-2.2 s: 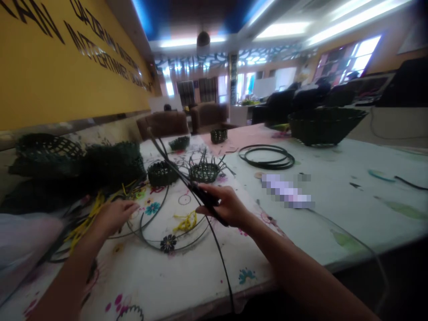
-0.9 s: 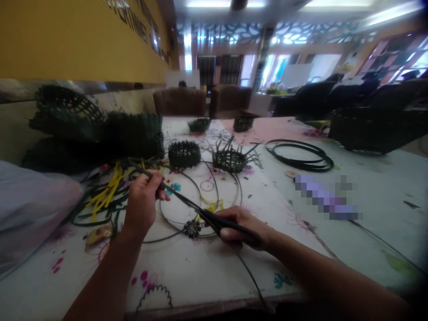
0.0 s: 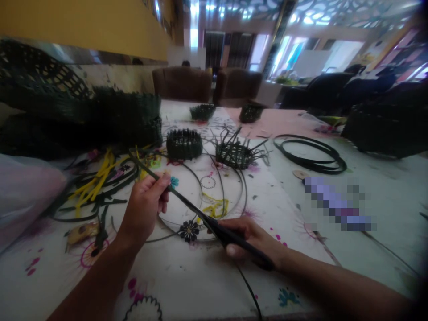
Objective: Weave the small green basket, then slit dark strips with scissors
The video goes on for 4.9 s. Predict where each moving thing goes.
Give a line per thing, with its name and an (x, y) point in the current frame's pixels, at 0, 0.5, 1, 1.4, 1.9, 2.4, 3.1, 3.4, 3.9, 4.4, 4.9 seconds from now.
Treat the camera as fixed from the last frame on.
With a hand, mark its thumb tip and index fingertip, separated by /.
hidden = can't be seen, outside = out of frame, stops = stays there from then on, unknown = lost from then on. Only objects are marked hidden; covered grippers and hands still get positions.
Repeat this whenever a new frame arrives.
black scissors: (222, 232) (223, 234) (225, 236) (225, 237) stops
left hand: (170, 174)/(166, 190) (172, 176)/(167, 191) (178, 179)/(172, 194) (166, 173)/(163, 185) (173, 178)/(168, 193) (164, 172)/(164, 187) (165, 174)/(168, 188) (170, 175)/(171, 192) (170, 176)/(171, 190) (174, 179)/(168, 198) (169, 175)/(166, 189)
right hand: (225, 253)/(211, 241) (223, 261)/(208, 241) (223, 261)/(213, 250) (223, 266)/(213, 252) (221, 267)/(209, 246) (222, 271)/(211, 253) (221, 270)/(213, 255) (220, 271)/(209, 248) (222, 269)/(220, 259) (221, 269)/(211, 250) (220, 270)/(209, 246)

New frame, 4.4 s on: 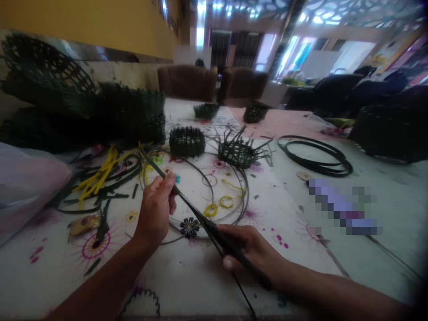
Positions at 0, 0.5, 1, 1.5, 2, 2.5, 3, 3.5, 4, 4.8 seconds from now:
left hand: (176, 174)/(170, 193) (171, 170)/(168, 184) (173, 172)/(172, 187) (176, 174)/(173, 189) (166, 169)/(166, 181) (174, 175)/(176, 187) (172, 172)/(174, 186) (164, 170)/(169, 180) (174, 175)/(178, 188) (177, 176)/(178, 188)

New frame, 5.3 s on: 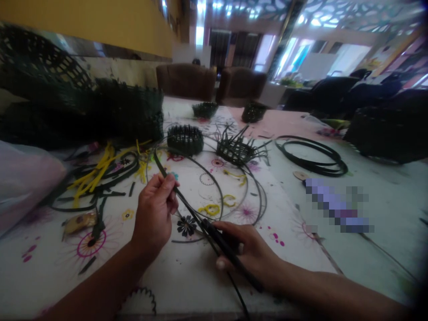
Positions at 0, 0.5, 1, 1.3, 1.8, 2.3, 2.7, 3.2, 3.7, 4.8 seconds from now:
left hand: (176, 175)/(175, 186) (170, 171)/(166, 183) (177, 175)/(175, 187) (173, 172)/(167, 183) (172, 172)/(169, 182) (177, 175)/(171, 186) (170, 171)/(164, 182) (178, 175)/(171, 187) (182, 178)/(171, 191) (173, 172)/(168, 181)
right hand: (213, 264)/(207, 233) (213, 266)/(209, 243) (215, 264)/(209, 242) (212, 264)/(207, 240) (213, 264)/(211, 247) (213, 267)/(210, 241) (211, 267)/(212, 245) (213, 265)/(211, 245) (213, 262)/(208, 237) (212, 272)/(213, 252)

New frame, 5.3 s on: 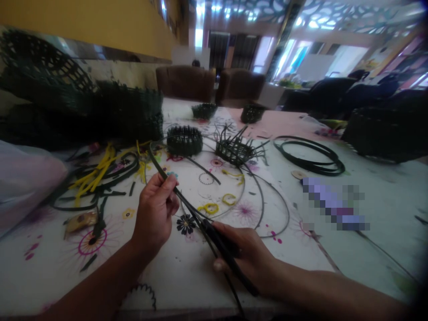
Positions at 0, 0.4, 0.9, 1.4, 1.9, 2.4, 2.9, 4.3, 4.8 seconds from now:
left hand: (177, 175)/(173, 184) (167, 171)/(163, 182) (172, 174)/(167, 185) (166, 170)/(166, 179) (178, 176)/(176, 188) (173, 173)/(169, 184) (175, 174)/(175, 183) stops
right hand: (211, 264)/(213, 249) (210, 263)/(210, 246) (210, 266)/(208, 241) (212, 265)/(210, 245) (213, 264)/(206, 237) (212, 263)/(205, 236) (212, 263)/(210, 245) (213, 263)/(212, 245) (211, 265)/(210, 241)

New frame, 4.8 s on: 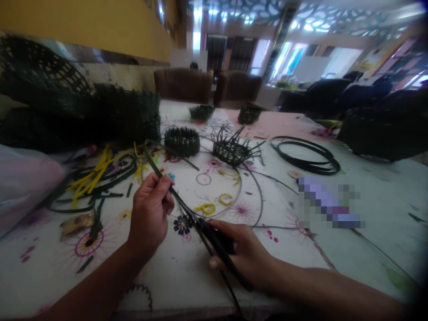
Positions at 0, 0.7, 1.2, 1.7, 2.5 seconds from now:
left hand: (173, 175)/(169, 186) (170, 176)/(168, 185) (162, 170)/(159, 181) (171, 176)/(169, 185) (171, 176)/(169, 186)

